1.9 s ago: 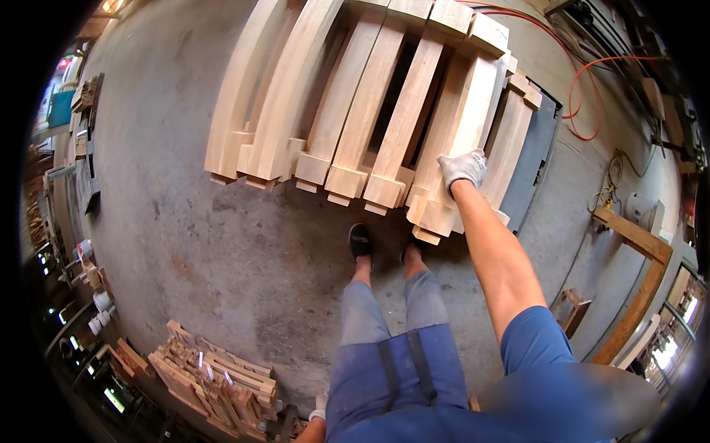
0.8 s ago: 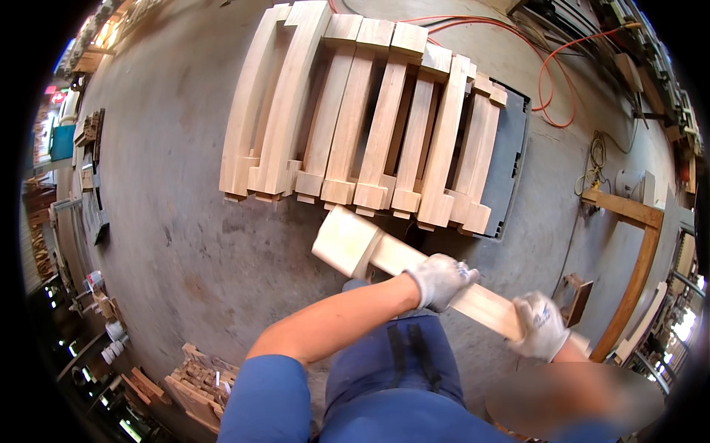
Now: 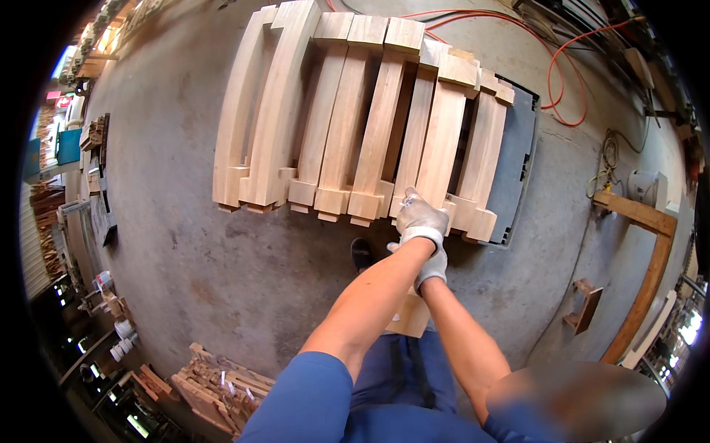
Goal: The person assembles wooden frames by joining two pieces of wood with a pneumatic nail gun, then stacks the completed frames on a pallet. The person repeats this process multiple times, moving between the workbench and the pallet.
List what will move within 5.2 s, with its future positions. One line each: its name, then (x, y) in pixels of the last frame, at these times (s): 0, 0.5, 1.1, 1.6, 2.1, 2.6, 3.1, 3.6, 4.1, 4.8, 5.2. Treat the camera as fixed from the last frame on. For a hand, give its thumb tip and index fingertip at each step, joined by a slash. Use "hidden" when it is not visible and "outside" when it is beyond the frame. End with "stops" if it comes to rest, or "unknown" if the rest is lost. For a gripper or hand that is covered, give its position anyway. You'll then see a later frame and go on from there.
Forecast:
wooden leg with white sticker: (435, 172) (442, 157) (424, 136) (422, 129) (420, 136) (418, 131) (417, 127) (417, 130) (420, 138) stops
left hand: (441, 211)/(413, 196) (369, 273)/(352, 259) (351, 374)/(350, 374) (351, 374)/(351, 374) (347, 372)/(347, 371) (339, 352)/(338, 349) (337, 357)/(339, 353) (340, 356)/(341, 352) (326, 300)/(325, 295) (325, 313)/(319, 308) (389, 336)/(385, 335)
right hand: (403, 241)/(416, 234) (420, 184)/(439, 177) (402, 162)/(425, 157) (400, 165)/(427, 159) (414, 175)/(436, 173) (441, 268)/(454, 265) (403, 223)/(437, 207) (409, 232)/(434, 201) (459, 314)/(466, 321) (361, 390)/(351, 390) (354, 405)/(349, 402)

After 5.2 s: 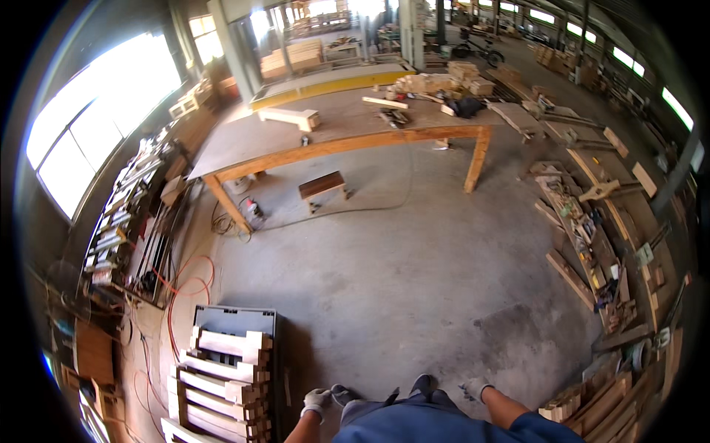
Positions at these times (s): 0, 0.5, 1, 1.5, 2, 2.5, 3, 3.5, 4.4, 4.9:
left hand: (326, 392)/(328, 395) (370, 359)/(365, 361) (383, 320)/(379, 321) (392, 312)/(387, 318) (391, 314)/(388, 317) (359, 271)/(359, 276) (358, 283)/(358, 290) (342, 245)/(342, 254) (276, 229)/(278, 237) (304, 239)/(307, 247)
right hand: (455, 385)/(456, 389) (474, 387)/(474, 395) (484, 327)/(484, 330) (487, 287)/(488, 294) (470, 244)/(473, 251) (435, 233)/(439, 238) (401, 206)/(404, 210) (360, 173)/(362, 174) (338, 160)/(342, 149) (333, 160)/(338, 151)

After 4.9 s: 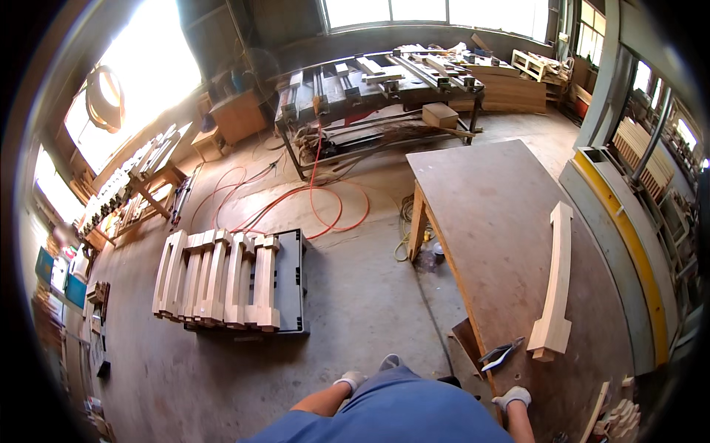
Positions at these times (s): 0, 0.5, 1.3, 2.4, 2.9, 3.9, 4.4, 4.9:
wooden leg with block ends: (558, 279) (558, 279) (558, 279) (558, 279) (558, 279) (545, 279) (534, 285) (534, 283)
black pliers: (500, 354) (500, 354) (510, 350) (513, 384) (503, 393) (415, 409) (382, 407) (392, 384)
left hand: (372, 380)/(368, 380) (385, 368)/(379, 368) (369, 369)/(368, 369) (407, 334)/(403, 334) (519, 323)/(527, 314) (535, 317)/(543, 323) (514, 319)/(526, 328) (507, 331)/(524, 339)
right hand: (493, 402)/(514, 398) (490, 401)/(510, 398) (488, 357)/(507, 355) (505, 404)/(513, 403) (478, 404)/(480, 411) (410, 402)/(410, 401) (409, 400)/(409, 399) (418, 384)/(417, 383)

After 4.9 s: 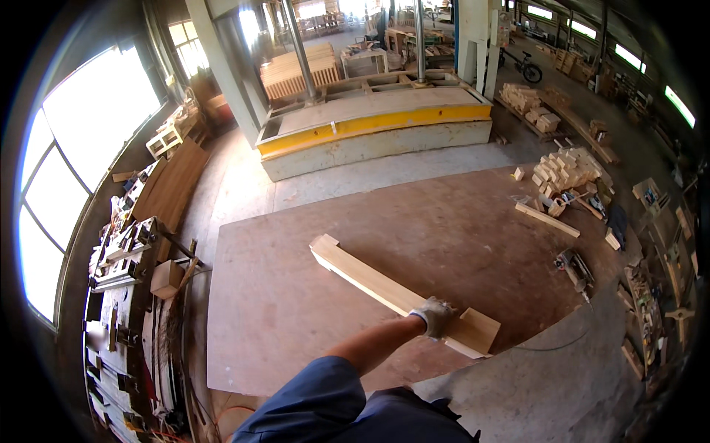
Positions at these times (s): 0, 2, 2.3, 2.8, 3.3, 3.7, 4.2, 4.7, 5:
wooden leg with block ends: (394, 296) (445, 296) (447, 300) (457, 285) (448, 291) stops
black pliers: (476, 436) (480, 396) (480, 398) (508, 375) (508, 374) (504, 372) (506, 376) (496, 383) (495, 389)
left hand: (441, 337)/(453, 316) (447, 330)/(468, 307) (449, 327)/(464, 311) (455, 318)/(476, 292) (445, 323)/(465, 306) stops
right hand: (473, 408)/(471, 408) (465, 411)/(464, 411) (467, 414)/(469, 411) (501, 394)/(513, 385) (518, 398)/(530, 377) (517, 392)/(530, 373) (508, 397)/(514, 394) (487, 397)/(481, 398) (484, 400)/(483, 400)

